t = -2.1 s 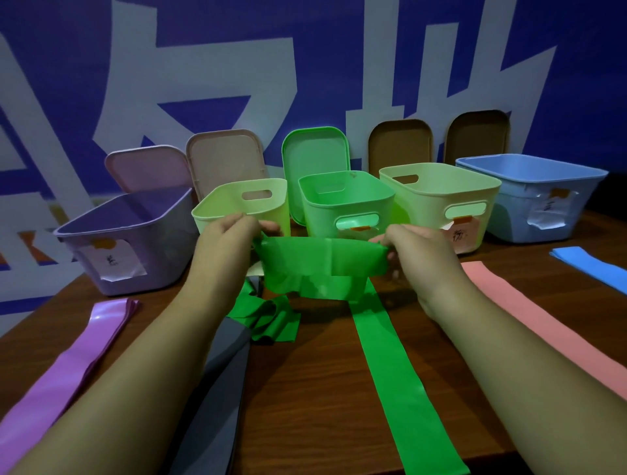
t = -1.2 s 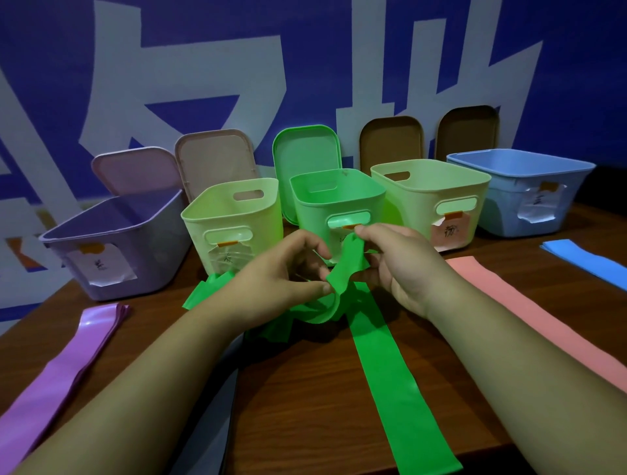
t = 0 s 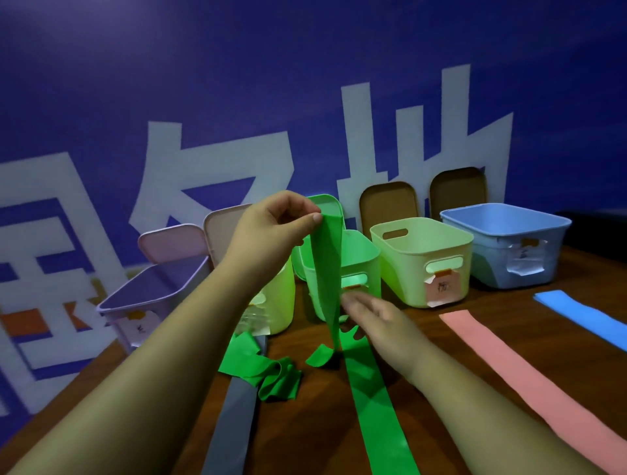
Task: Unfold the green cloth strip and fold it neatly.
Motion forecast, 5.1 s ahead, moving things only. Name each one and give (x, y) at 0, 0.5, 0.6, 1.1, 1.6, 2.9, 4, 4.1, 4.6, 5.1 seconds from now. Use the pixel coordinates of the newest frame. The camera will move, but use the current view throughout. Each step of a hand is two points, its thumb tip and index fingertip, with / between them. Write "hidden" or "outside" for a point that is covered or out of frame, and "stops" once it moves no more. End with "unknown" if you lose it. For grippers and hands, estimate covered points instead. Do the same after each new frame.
green cloth strip: (330, 289) (329, 270) (326, 268) (294, 266) (308, 341) (379, 399) (374, 421) stops
green cloth strip: (274, 378) (274, 378) (274, 378) (274, 378) (274, 378) (274, 378) (274, 378) (274, 378) (275, 380) (310, 337)
left hand: (316, 217)/(316, 215) (299, 176)/(300, 179) (290, 172)/(292, 174) (212, 221)/(210, 211) (225, 355)/(233, 338) outside outside outside (271, 357)/(283, 353) (304, 309)/(306, 299)
right hand: (348, 297)/(342, 293) (329, 333)/(326, 305) (331, 340)/(324, 322) (358, 309)/(353, 303) (383, 287)/(381, 284) (354, 307)/(359, 309) (354, 314)/(359, 316) (357, 315)/(358, 318) (350, 329)/(350, 334) (330, 329)/(342, 340)

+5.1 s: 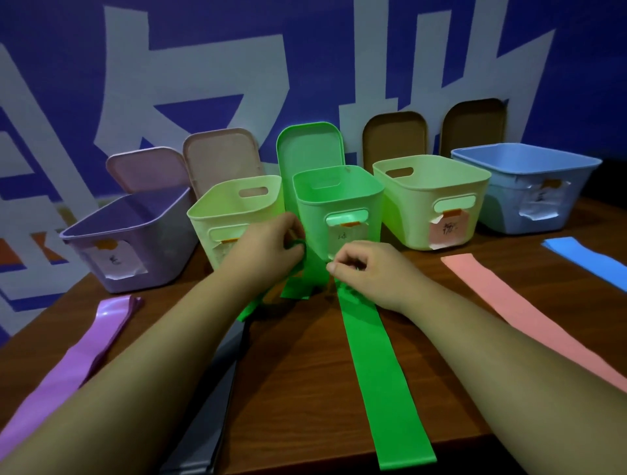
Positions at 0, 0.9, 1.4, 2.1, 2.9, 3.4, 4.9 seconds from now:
green cloth strip: (306, 274) (298, 284) (311, 278) (328, 255) (328, 258) (325, 269) (332, 270)
left hand: (300, 245)/(303, 235) (306, 261)/(310, 251) (305, 263)/(315, 237) (300, 248)/(307, 238) (299, 249)/(303, 232) (314, 257)/(316, 240) (315, 253)/(315, 246)
right hand: (328, 267)/(340, 278) (335, 252)/(339, 262) (340, 262)/(336, 266) (353, 244)/(360, 258) (351, 254)/(357, 257) (332, 257)/(339, 259) (335, 247)/(336, 258)

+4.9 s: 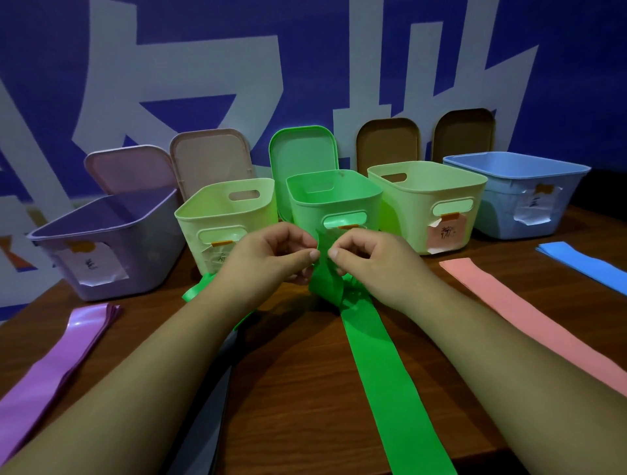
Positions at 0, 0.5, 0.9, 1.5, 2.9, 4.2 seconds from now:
green cloth strip: (331, 274) (327, 286) (328, 287) (325, 290) (329, 284) (335, 292)
left hand: (312, 256)/(311, 250) (317, 263)/(316, 254) (315, 266)/(316, 256) (315, 271)/(318, 262) (313, 258)/(312, 253) (318, 260)/(319, 262)
right hand: (333, 250)/(334, 262) (330, 250)/(326, 265) (330, 253)/(326, 266) (329, 266)/(327, 274) (329, 256)/(329, 273) (332, 257)/(330, 278)

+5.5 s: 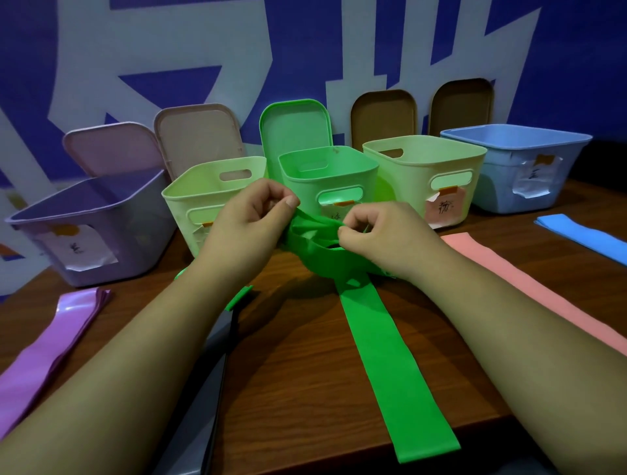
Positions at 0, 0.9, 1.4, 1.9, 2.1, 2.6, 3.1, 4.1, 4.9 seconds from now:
green cloth strip: (324, 245) (262, 218) (272, 275) (276, 295) (288, 296) (299, 272) (321, 167) (330, 171) (384, 245)
left hand: (292, 201)/(296, 205) (299, 133)/(286, 148) (257, 228)/(227, 238) (300, 263)/(290, 242) (312, 272)/(311, 241) (307, 201)/(312, 188) outside outside (301, 121)/(306, 115)
right hand: (340, 233)/(348, 246) (292, 227)/(292, 243) (367, 208)/(359, 206) (337, 198)/(328, 203) (341, 196)/(329, 200) (346, 195)/(335, 204) (337, 160)/(321, 169) (338, 263)/(320, 248) (427, 324)/(417, 326)

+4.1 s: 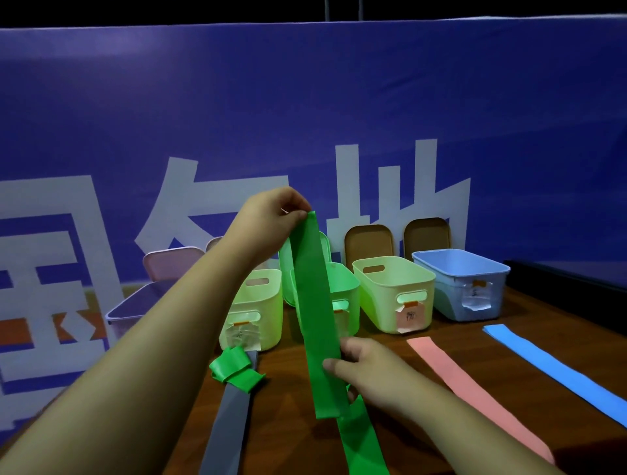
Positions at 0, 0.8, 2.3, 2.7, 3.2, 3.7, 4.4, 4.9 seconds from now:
green cloth strip: (317, 313) (351, 351) (353, 401) (351, 409) (353, 412) (355, 421) stops
green cloth strip: (236, 368) (236, 368) (236, 368) (236, 368) (236, 368) (236, 368) (274, 352) (287, 346)
left hand: (300, 210)/(307, 208) (307, 268)/(311, 264) outside/(379, 471) outside outside (352, 448)/(356, 445) (260, 351)/(257, 354) (306, 300)/(306, 302)
right hand: (325, 361)/(315, 351) (383, 408)/(379, 410) (348, 320)/(349, 315) (336, 333)/(339, 332) (334, 342)/(339, 337) (338, 348)/(339, 345) (332, 350)/(332, 351) (328, 346)/(328, 347)

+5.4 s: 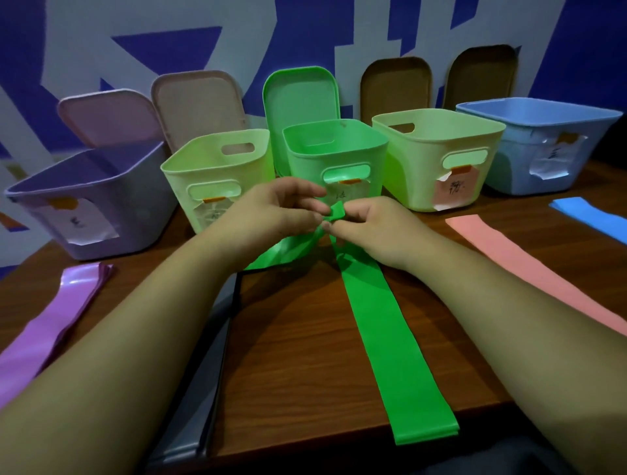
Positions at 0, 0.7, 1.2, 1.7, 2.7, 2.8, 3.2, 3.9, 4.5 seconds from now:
green cloth strip: (299, 245) (301, 244) (305, 208) (308, 218) (318, 261) (322, 261) (337, 257) (340, 255) (329, 213)
left hand: (320, 222)/(323, 197) (307, 229)/(315, 213) (278, 174)/(286, 167) (291, 193)/(288, 192) (300, 204)/(284, 253) (308, 209)/(285, 251) (320, 232)/(314, 202) (315, 204)/(313, 196) (298, 108)/(311, 97)
right hand: (326, 226)/(339, 240) (313, 230)/(326, 244) (340, 221)/(344, 233) (368, 197)/(366, 201) (389, 165)/(387, 160) (379, 165)/(374, 162) (351, 177)/(339, 175) (347, 177)/(336, 175) (341, 195)/(337, 178)

